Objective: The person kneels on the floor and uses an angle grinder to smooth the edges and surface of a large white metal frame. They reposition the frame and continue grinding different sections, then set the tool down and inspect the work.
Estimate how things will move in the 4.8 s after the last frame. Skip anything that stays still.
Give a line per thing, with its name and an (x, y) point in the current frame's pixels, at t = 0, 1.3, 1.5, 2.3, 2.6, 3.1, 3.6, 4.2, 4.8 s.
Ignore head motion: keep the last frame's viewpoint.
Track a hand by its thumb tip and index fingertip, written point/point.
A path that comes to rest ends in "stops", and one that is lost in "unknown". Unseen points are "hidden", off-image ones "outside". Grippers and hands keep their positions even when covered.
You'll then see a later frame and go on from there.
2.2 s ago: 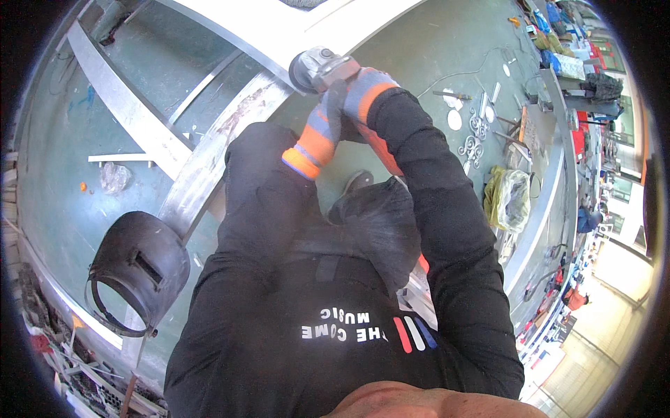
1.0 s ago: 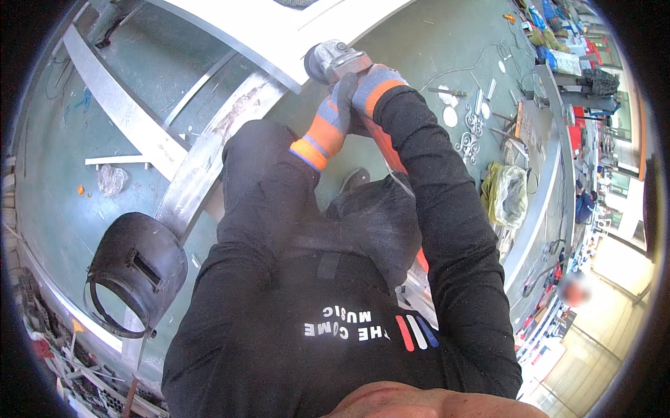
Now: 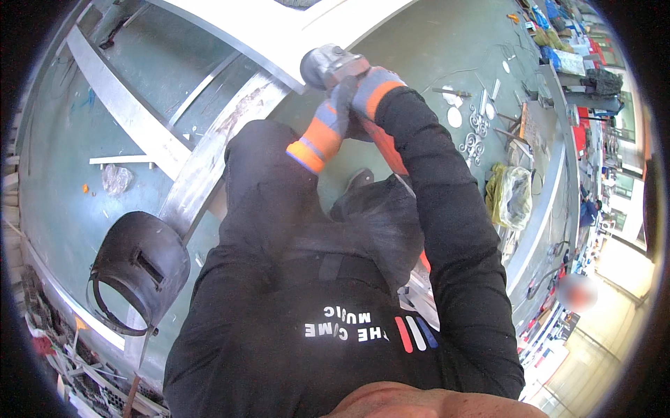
orange angle grinder: (357, 85) (339, 129) (316, 125) (304, 121) (332, 135) (323, 143) (313, 133) (314, 133) (315, 140)
left hand: (345, 80)/(358, 78) (359, 141)/(342, 132) (340, 138)/(321, 129) (326, 131)/(308, 126) (354, 148)/(338, 139) (295, 139)/(321, 119) (284, 130)/(315, 111) (285, 126)/(313, 111) (293, 131)/(318, 125)
right hand: (344, 87)/(357, 85) (324, 137)/(323, 123) (302, 135)/(298, 122) (302, 125)/(297, 118) (326, 140)/(322, 129) (328, 175)/(341, 122) (325, 163)/(336, 122) (319, 161)/(333, 122) (322, 162)/(332, 141)

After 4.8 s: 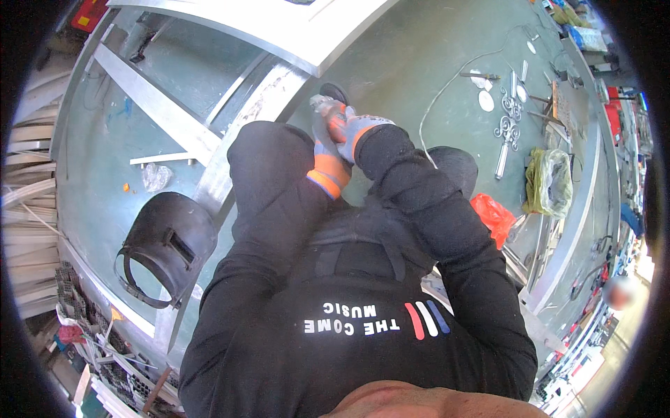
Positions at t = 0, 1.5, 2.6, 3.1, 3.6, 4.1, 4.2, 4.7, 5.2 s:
orange angle grinder: (335, 119) (354, 90) (421, 82) (468, 127) (475, 124) (486, 141) (489, 142) (484, 137) (488, 136)
left hand: (312, 111)/(338, 106) (346, 96)/(352, 89) (375, 108)/(373, 86) (304, 49)/(294, 30) (325, 91)/(313, 47) (303, 79)/(277, 49) (310, 80)/(283, 45) (324, 96)/(290, 66) (360, 113)/(343, 72)
right hand: (343, 140)/(354, 120) (347, 83)/(347, 84) (424, 69)/(411, 80) (491, 119)/(477, 104) (499, 122)/(491, 106) (509, 141)/(504, 127) (511, 143)/(506, 129) (507, 137)/(501, 123) (509, 134)/(503, 122)

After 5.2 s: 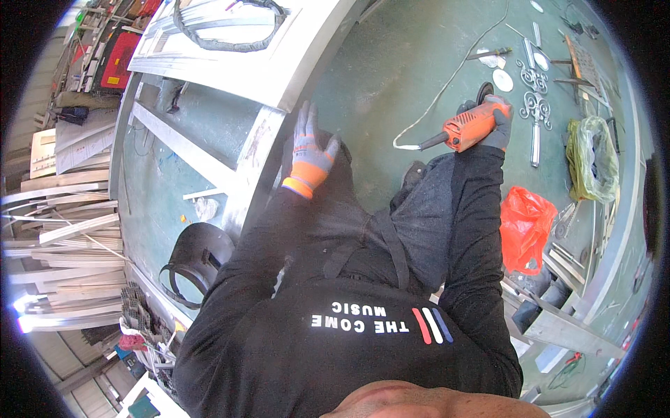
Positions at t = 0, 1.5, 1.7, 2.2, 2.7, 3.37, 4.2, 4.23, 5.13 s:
orange angle grinder: (475, 121) (471, 126) (468, 124) (474, 127) (467, 117) (480, 123) (449, 107) (445, 107) (414, 83)
left hand: (332, 135)/(304, 103) (288, 97)/(276, 68) (284, 101)/(273, 72) (293, 108)/(278, 83) (315, 52)/(303, 19) (310, 55)/(302, 30) (310, 70)/(301, 39) (303, 62)/(295, 34) (288, 67)/(285, 45)
right hand: (498, 111)/(493, 98) (498, 122)/(484, 109) (496, 120)/(480, 108) (498, 118)/(479, 107) (493, 113)/(474, 105) (506, 116)/(487, 108) (467, 92)/(457, 85) (462, 91)/(452, 84) (411, 78)/(411, 79)

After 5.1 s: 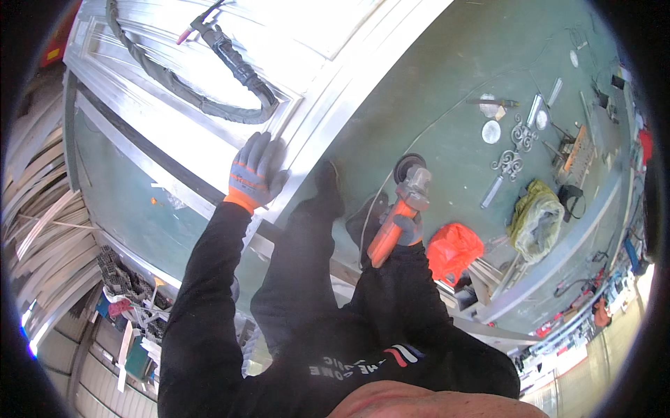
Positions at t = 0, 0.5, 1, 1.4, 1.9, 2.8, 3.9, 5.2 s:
orange angle grinder: (400, 212) (352, 158) (324, 120) (328, 117) stops
left hand: (282, 169)/(279, 139) (299, 172)/(291, 131) (344, 130)/(347, 103) (353, 122)/(351, 101) (354, 108)/(353, 91) (353, 104)/(352, 88) (357, 104)/(356, 88) (351, 101)/(357, 86)
right hand: (399, 218)/(401, 192) (332, 172)/(355, 152) (323, 138)/(320, 124) (328, 129)/(329, 115) (323, 137)/(328, 120) (324, 131)/(326, 116) (326, 139)/(333, 121) (327, 134)/(326, 122)

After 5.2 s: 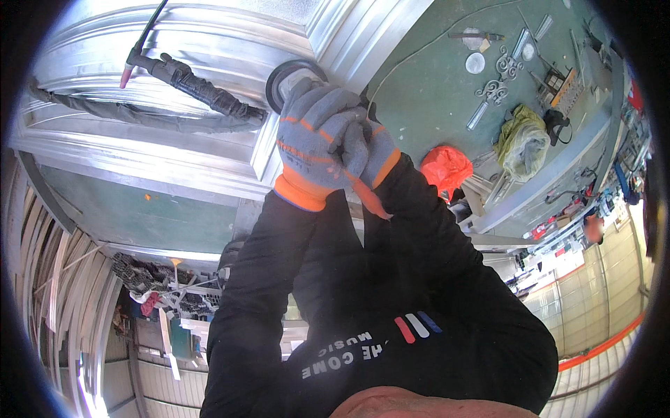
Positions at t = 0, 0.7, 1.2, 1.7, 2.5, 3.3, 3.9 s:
orange angle grinder: (330, 136) (333, 144) (333, 140) (329, 137) (325, 136) (356, 158) (342, 139)
left hand: (356, 132)/(361, 118) (358, 138)/(358, 125) (361, 139)/(361, 124) (354, 136)/(358, 121) (355, 138)/(353, 122) (379, 171)/(383, 155) (367, 148)/(364, 134)
right hand: (329, 146)/(322, 126) (327, 154)/(320, 131) (330, 154)/(326, 129) (324, 155)/(326, 128) (326, 148)/(324, 124) (359, 152)/(352, 136) (343, 153)/(345, 127)

